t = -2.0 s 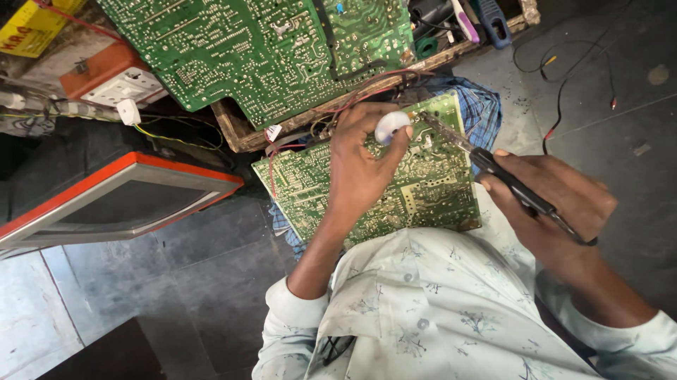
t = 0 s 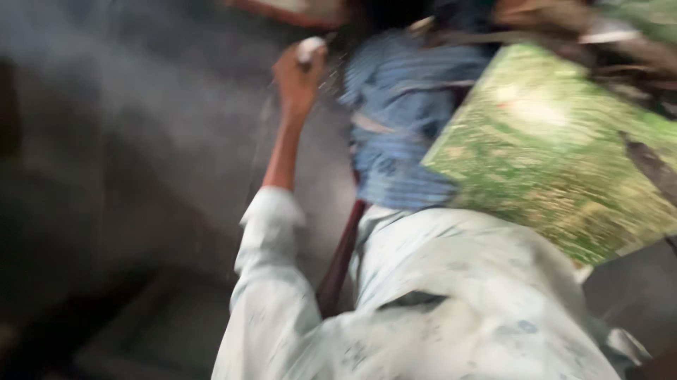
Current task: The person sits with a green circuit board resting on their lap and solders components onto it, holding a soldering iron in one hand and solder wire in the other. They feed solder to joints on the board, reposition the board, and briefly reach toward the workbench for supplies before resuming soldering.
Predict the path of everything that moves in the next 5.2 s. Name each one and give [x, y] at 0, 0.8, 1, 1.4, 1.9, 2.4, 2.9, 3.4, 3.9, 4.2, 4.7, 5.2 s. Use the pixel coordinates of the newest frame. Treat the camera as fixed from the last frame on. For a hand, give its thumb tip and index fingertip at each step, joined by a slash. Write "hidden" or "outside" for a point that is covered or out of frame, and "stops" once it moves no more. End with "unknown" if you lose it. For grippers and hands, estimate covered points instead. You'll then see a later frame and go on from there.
black-handled soldering iron: [658, 172] outside outside outside outside outside outside outside outside outside outside outside
small white solder spool: [310, 50] outside outside outside outside outside outside outside outside outside outside outside
left hand: [327, 42]/[317, 39] outside outside outside outside outside outside outside outside outside outside outside

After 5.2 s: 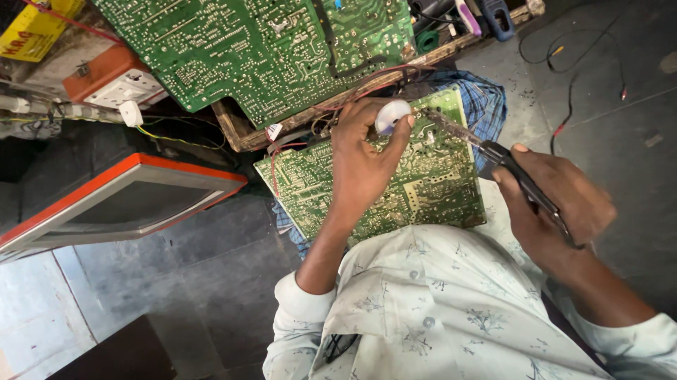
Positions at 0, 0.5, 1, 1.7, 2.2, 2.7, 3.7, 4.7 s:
black-handled soldering iron: [502, 157] [484, 177] [551, 156] [536, 156] [582, 151] [571, 146] [579, 131] [559, 161]
small white solder spool: [392, 116] [376, 121] [386, 171] [396, 174] stops
left hand: [410, 119]/[403, 111] [393, 125]/[386, 112] [399, 175]/[390, 162] [534, 170]/[542, 177] [571, 180]/[564, 165] [565, 170]/[555, 151] [561, 165]/[555, 142] [454, 209]/[457, 197]
right hand: [496, 170]/[517, 147] [485, 192]/[500, 168] [571, 170]/[573, 149] [556, 181]/[573, 165] [631, 174]/[568, 177] [620, 161]/[575, 171] [612, 149]/[576, 148] [609, 171]/[578, 166]

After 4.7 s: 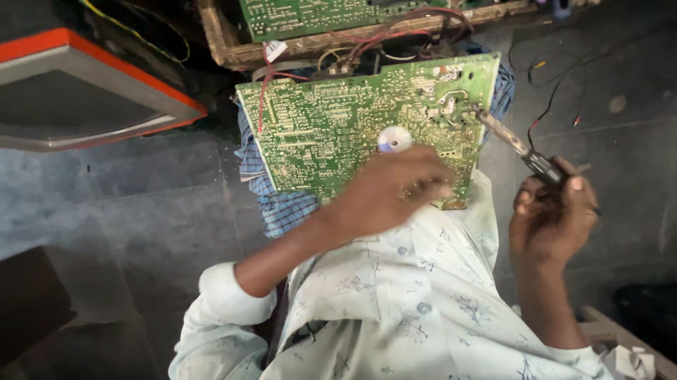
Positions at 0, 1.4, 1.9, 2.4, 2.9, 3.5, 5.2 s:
black-handled soldering iron: [540, 165] outside outside outside outside outside hidden
left hand: [446, 190]/[449, 179] [394, 78]/[385, 61] [396, 78]/[387, 65] stops
right hand: [582, 183]/[555, 173] outside outside outside outside outside unknown

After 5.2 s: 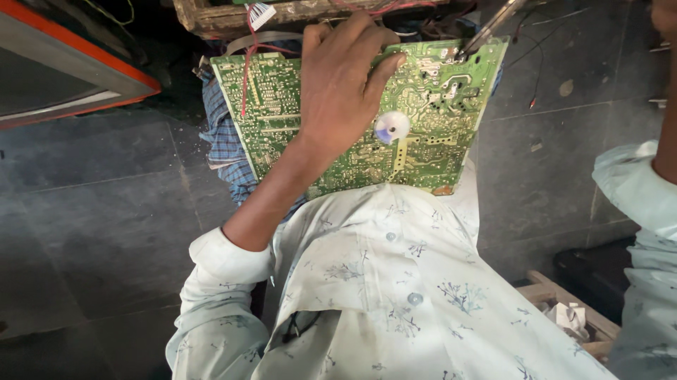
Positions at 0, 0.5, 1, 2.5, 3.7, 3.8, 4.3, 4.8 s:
black-handled soldering iron: hidden hidden outside [490, 133] [481, 144] stops
left hand: [401, 59]/[391, 44] [400, 59]/[390, 44] [400, 57]/[387, 42] [390, 65]/[385, 43] stops

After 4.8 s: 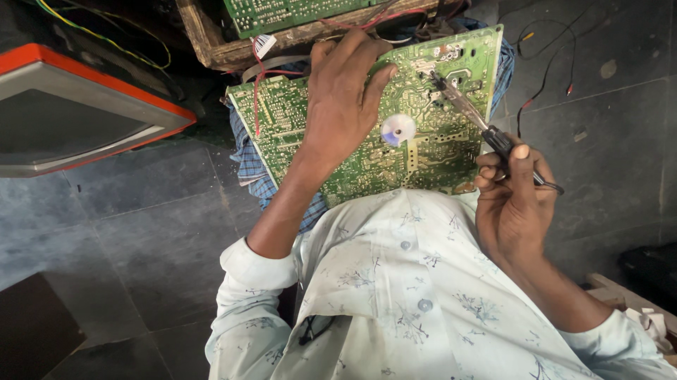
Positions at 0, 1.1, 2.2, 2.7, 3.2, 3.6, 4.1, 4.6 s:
black-handled soldering iron: [496, 138] [535, 133] [521, 126] [537, 115] [596, 99] [555, 136] [532, 137] [525, 141]
small white solder spool: [398, 130] [398, 130] [452, 155] [450, 136] [438, 68] [428, 62] [421, 58] [420, 59]
left hand: [391, 70]/[386, 48] [384, 82]/[381, 44] [460, 170]/[458, 150] [464, 156]/[461, 139] [449, 87]/[440, 66] [440, 77]/[433, 55] [434, 73]/[430, 51] [432, 72]/[428, 50]
right hand: [528, 152]/[508, 144] [565, 144]/[547, 139] [487, 159]/[525, 144] [494, 149]/[535, 136] [594, 141]/[633, 96] [558, 158]/[579, 136] [533, 154]/[555, 133] [526, 157]/[543, 139]

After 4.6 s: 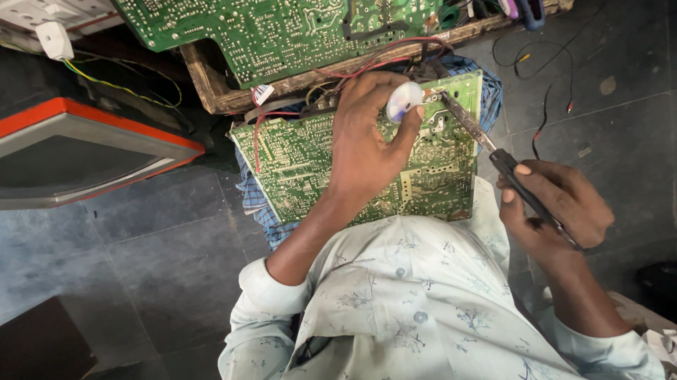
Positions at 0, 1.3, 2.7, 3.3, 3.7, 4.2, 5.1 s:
black-handled soldering iron: [507, 166] [488, 167] [476, 168] [485, 165] [477, 162] [491, 161] [496, 161]
right hand: [509, 180]/[522, 164] [487, 189]/[503, 161] [470, 188]/[486, 163] [481, 181]/[501, 150] [473, 185]/[483, 153] [486, 178]/[498, 148] [494, 181]/[506, 149]

